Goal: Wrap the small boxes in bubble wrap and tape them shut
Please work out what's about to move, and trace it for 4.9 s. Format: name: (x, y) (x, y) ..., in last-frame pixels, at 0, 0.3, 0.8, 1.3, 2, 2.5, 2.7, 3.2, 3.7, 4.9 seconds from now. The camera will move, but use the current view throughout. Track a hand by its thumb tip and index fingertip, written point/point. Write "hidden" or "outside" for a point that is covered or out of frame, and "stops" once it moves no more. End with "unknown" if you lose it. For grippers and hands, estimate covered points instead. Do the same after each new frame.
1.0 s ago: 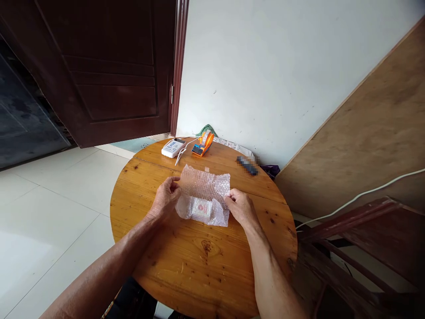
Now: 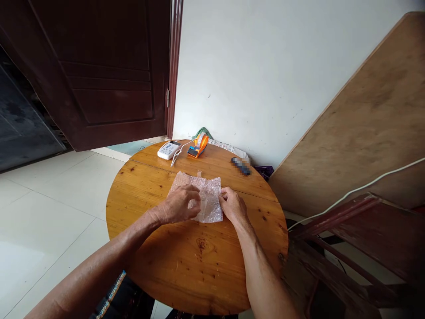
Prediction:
pinkish bubble wrap sheet: (199, 196) (193, 199) (190, 210) (191, 212) (187, 213) (191, 213) (188, 213) (197, 214) (196, 213) (195, 211)
small cream box with red logo: (196, 206) (196, 206) (196, 206) (196, 206) (203, 207) (247, 204) (247, 204) (247, 204) (247, 204) (197, 206)
left hand: (196, 208)/(199, 207) (192, 239)/(194, 244) (198, 242)/(202, 248) (210, 251)/(219, 238) (219, 258)/(227, 236) (219, 256)/(224, 235) (218, 254)/(226, 236) (193, 225)/(196, 204) (190, 225)/(193, 202) (178, 221)/(184, 203)
right hand: (219, 196)/(217, 194) (220, 197)/(218, 194) (219, 197)/(221, 192) (223, 196)/(223, 190) (207, 211)/(202, 196) (240, 204)/(241, 193) (207, 209)/(198, 200) (214, 205)/(206, 196) (213, 204)/(211, 196) (200, 213)/(197, 195)

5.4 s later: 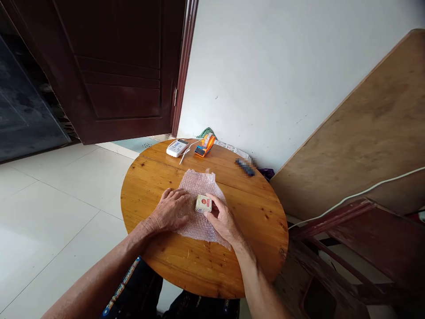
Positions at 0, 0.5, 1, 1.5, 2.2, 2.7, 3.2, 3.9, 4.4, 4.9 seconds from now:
pinkish bubble wrap sheet: (199, 207) (201, 212) (205, 197) (207, 194) (211, 201) (211, 202) (210, 197) (206, 195) (214, 198) (217, 207)
small cream box with red logo: (204, 204) (204, 204) (206, 203) (207, 200) (205, 205) (205, 206) hidden hidden hidden (208, 212)
left hand: (185, 217)/(193, 198) (183, 240)/(188, 236) (190, 207)/(191, 211) (197, 196)/(200, 190) (200, 204)/(200, 202) (200, 202)/(199, 202) (200, 201)/(200, 201) (184, 197)/(182, 195) (199, 201)/(200, 204) (200, 207)/(203, 205)
right hand: (208, 213)/(204, 194) (208, 212)/(208, 192) (230, 195)/(219, 191) (213, 204)/(213, 197) (212, 205)/(211, 209) (216, 204)/(216, 203) (203, 215)/(198, 210) (194, 211)/(195, 205) (201, 219)/(198, 209) (223, 220)/(233, 209)

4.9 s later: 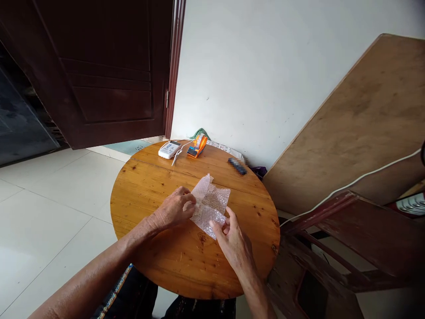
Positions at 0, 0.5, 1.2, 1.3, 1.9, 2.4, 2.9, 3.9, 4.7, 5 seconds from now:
pinkish bubble wrap sheet: (209, 206) (205, 202) (205, 203) (206, 203) (205, 201) (203, 198) (202, 196) (203, 200) (205, 194) (206, 199)
left hand: (192, 207)/(196, 206) (192, 211)/(194, 208) (196, 214)/(199, 211) (196, 214)/(199, 211) (198, 215)/(204, 214) (198, 216)/(205, 213) (195, 211)/(197, 203) (198, 212)/(197, 211) (199, 213)/(205, 210) (198, 212)/(199, 207)
right hand: (215, 220)/(225, 208) (213, 213)/(227, 202) (213, 212)/(220, 200) (214, 212)/(219, 201) (209, 203)/(213, 198) (205, 202)/(209, 195) (201, 211)/(205, 194) (210, 196)/(215, 193) (203, 190)/(204, 190) (203, 198)/(202, 197)

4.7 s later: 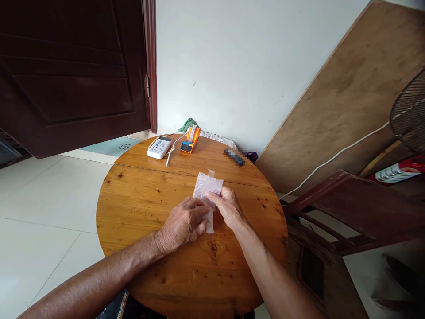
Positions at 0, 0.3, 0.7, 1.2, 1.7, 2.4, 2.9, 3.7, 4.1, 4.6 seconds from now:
pinkish bubble wrap sheet: (207, 197) (210, 202) (206, 220) (204, 231) (205, 213) stops
small cream box with red logo: (205, 219) (205, 220) (206, 221) (204, 231) (204, 221) stops
left hand: (204, 219)/(209, 214) (202, 218)/(202, 212) (196, 217)/(200, 204) (191, 228)/(203, 217) (205, 208)/(197, 209) (208, 219)/(202, 201) (204, 222)/(200, 208) (202, 223)/(203, 209) (203, 223)/(207, 208) (202, 224)/(206, 211)
right hand: (205, 193)/(205, 191) (207, 203)/(205, 201) (211, 223)/(204, 222) (209, 227)/(200, 221) (207, 205)/(205, 209) (211, 195)/(203, 200) (213, 198)/(211, 195) (208, 213)/(202, 206) (207, 212)/(205, 203) (207, 196)/(207, 196)

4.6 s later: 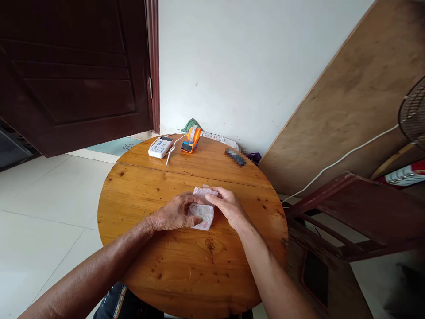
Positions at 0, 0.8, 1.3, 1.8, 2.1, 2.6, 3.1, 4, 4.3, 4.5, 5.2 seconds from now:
small cream box with red logo: (203, 218) (200, 216) (200, 215) (198, 209) (197, 208) (201, 207) stops
left hand: (200, 222)/(204, 210) (203, 213)/(198, 182) (205, 211)/(200, 182) (201, 202)/(197, 181) (200, 198)/(196, 182) (199, 212)/(202, 204) (199, 211)/(201, 203) (197, 209)/(198, 196) (201, 210)/(202, 202) stops
right hand: (206, 195)/(206, 195) (205, 197)/(204, 202) (205, 194)/(202, 199) (204, 194)/(201, 197) (203, 192)/(200, 193) (204, 190)/(201, 193) (204, 191)/(203, 195) (207, 201)/(202, 205) (208, 202)/(204, 206) (212, 199)/(208, 194) (211, 201)/(205, 196)

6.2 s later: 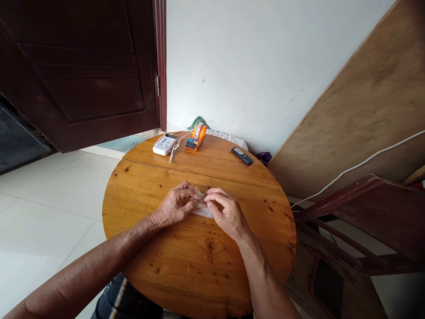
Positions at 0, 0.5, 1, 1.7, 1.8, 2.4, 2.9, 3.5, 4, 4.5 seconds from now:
left hand: (197, 200)/(199, 200) (199, 203)/(201, 202) (199, 203)/(200, 202) (196, 197)/(198, 197) (197, 198)/(199, 197) (200, 206)/(201, 202) stops
right hand: (211, 202)/(204, 204) (207, 203)/(205, 204) (212, 199)/(208, 199) (218, 193)/(213, 193) (217, 194)/(212, 193) (216, 190)/(215, 189) (203, 179)/(205, 184) (205, 192)/(204, 198) (207, 202)/(204, 211) (206, 198)/(201, 183)

